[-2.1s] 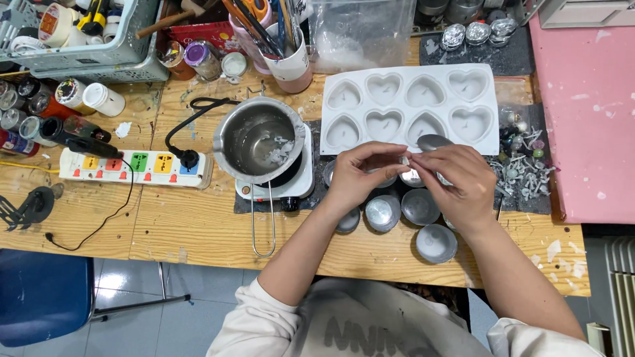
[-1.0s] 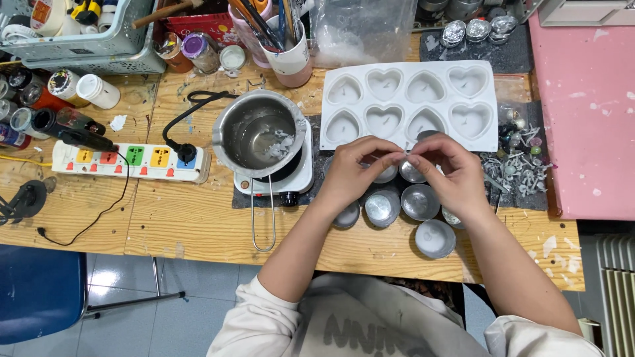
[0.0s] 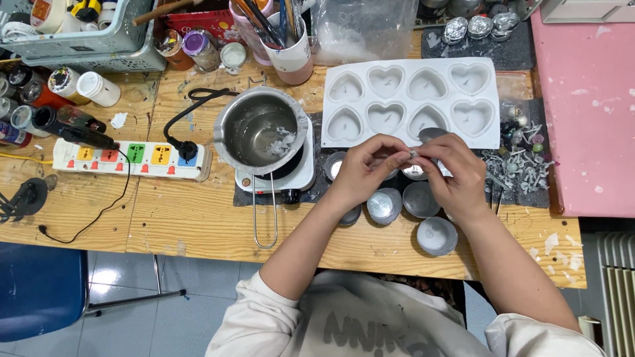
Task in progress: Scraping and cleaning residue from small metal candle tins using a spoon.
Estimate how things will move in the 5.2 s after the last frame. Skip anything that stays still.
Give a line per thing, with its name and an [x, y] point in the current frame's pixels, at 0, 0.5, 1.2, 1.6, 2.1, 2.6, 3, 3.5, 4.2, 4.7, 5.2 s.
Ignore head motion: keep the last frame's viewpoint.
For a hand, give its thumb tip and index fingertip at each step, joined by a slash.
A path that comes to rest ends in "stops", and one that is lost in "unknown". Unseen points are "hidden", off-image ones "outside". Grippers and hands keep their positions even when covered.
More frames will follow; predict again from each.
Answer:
left hand: [403, 158]/[405, 151] [405, 165]/[406, 154] [406, 166]/[409, 156] [406, 168]/[408, 158] [408, 163]/[414, 147] [413, 173]/[416, 145] [400, 160]/[411, 143] [410, 165]/[416, 147] [407, 160]/[411, 141] [405, 158]/[414, 135] [405, 160]/[415, 137]
right hand: [413, 157]/[419, 149] [419, 158]/[419, 157] [426, 156]/[414, 154] [424, 156]/[407, 156] [425, 150]/[414, 151] [427, 152]/[420, 151] [426, 148]/[417, 147] [425, 156]/[419, 150] [422, 155]/[418, 147] [419, 156]/[419, 143] [417, 160]/[417, 149]

